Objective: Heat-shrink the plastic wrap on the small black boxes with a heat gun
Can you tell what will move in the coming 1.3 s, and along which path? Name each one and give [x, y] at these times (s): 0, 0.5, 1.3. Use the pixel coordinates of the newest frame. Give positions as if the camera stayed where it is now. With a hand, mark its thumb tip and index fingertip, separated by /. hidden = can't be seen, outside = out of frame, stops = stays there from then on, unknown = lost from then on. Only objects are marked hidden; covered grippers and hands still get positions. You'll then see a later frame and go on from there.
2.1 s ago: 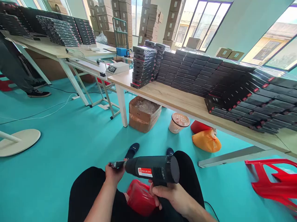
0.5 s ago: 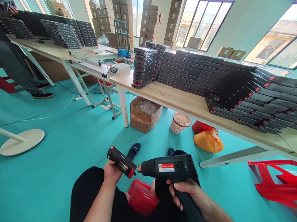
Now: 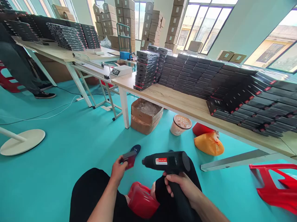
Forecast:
black heat gun: [169, 163] [160, 156] [154, 176]
small black plastic-wrapped box: [129, 160] [128, 159] [124, 171]
left hand: [127, 161]/[126, 156] [127, 164]/[125, 157] [120, 154]/[130, 154]
right hand: [165, 175]/[161, 176] [159, 168]/[158, 167] [163, 190]/[160, 189]

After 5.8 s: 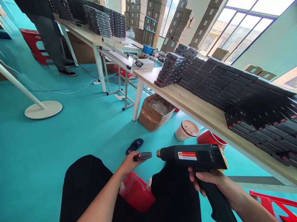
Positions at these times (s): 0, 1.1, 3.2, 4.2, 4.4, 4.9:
black heat gun: [195, 158] [192, 162] [159, 171] [161, 167] [169, 158] [176, 151]
small black plastic-wrapped box: [143, 157] [144, 159] [128, 166] [132, 162] stops
left hand: [145, 161]/[145, 157] [145, 164]/[145, 159] [128, 146]/[132, 153] [129, 148]/[136, 152] [128, 148]/[137, 153] [130, 150]/[139, 153]
right hand: [196, 172]/[190, 171] [192, 176]/[186, 173] [169, 197]/[168, 196] [162, 189]/[159, 187] [161, 177]/[159, 175] [171, 161]/[167, 159]

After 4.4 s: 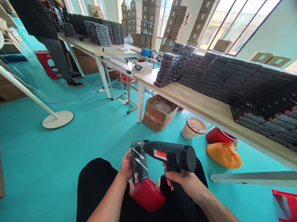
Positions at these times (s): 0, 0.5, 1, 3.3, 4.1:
black heat gun: [171, 155] [178, 148] [165, 153] [164, 150] [153, 177]
small black plastic-wrapped box: [139, 162] [139, 164] [137, 160] hidden [133, 158]
right hand: [164, 174]/[162, 173] [174, 158]/[170, 156] [165, 174]/[162, 175] [171, 174]/[167, 170] [162, 193]/[164, 195]

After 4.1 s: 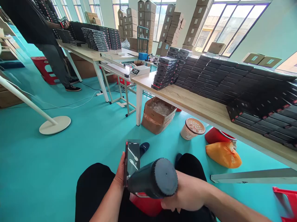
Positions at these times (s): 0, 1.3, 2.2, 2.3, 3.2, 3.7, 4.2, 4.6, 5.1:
black heat gun: [153, 180] [173, 165] [165, 158] [170, 161] [176, 162] [184, 166] [177, 175] [171, 161] [164, 145]
small black plastic-wrapped box: [133, 162] [128, 156] [127, 156] [128, 156] [130, 156] [129, 158] [132, 160] [136, 166] [136, 169]
left hand: [128, 151]/[139, 153] [121, 151]/[125, 153] [120, 152]/[121, 155] [120, 152]/[121, 155] [121, 153]/[123, 153] [125, 158]/[127, 152] [128, 158]/[129, 157] [133, 161]/[134, 158] [134, 163]/[135, 159]
right hand: [162, 196]/[164, 198] [169, 188]/[168, 191] [162, 180]/[162, 182] [163, 179]/[161, 177] [173, 177]/[168, 175] [186, 183]/[179, 181] [177, 195]/[171, 192] [168, 177]/[164, 175] [164, 162]/[162, 159]

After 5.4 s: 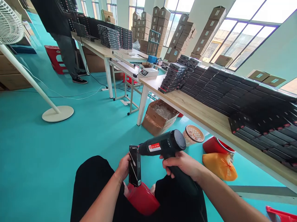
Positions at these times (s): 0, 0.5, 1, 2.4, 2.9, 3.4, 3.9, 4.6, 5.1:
black heat gun: [163, 145] [178, 168] [181, 159] [163, 157] [188, 150] [171, 147] [159, 154] [166, 146] [172, 165]
small black plastic-wrapped box: [135, 165] [127, 161] [134, 165] [136, 163] [135, 163] [135, 165] [135, 164] [135, 162] [131, 158]
left hand: [133, 159]/[135, 155] [122, 146]/[134, 147] [133, 153]/[141, 154] [132, 150]/[139, 152] [131, 149]/[141, 151] [135, 151]/[141, 155] [133, 151]/[138, 154] [131, 150]/[140, 152] [126, 148]/[133, 148]
right hand: [164, 165]/[162, 162] [182, 184]/[174, 182] [180, 167]/[174, 167] [163, 172]/[160, 169] [184, 157]/[179, 156] [167, 158]/[163, 157] [162, 176]/[160, 172] [165, 167]/[164, 166] [172, 188]/[168, 184]

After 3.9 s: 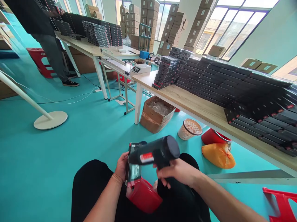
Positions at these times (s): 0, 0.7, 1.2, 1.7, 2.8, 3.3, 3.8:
black heat gun: [155, 154] [162, 145] [170, 163] [159, 164] [178, 163] [177, 163] [176, 165]
small black plastic-wrapped box: [134, 165] [134, 163] [129, 160] [121, 159] [126, 157] [125, 156] [126, 158]
left hand: [131, 152]/[136, 154] [129, 151]/[138, 152] [123, 150]/[130, 149] [116, 154]/[122, 150] [119, 156]/[121, 151] [123, 156]/[124, 151] [122, 158]/[124, 153]
right hand: [160, 175]/[158, 172] [162, 166]/[161, 165] [171, 186]/[167, 183] [157, 183]/[158, 187] [180, 181]/[173, 178] [176, 179]/[170, 176] [176, 183]/[170, 179]

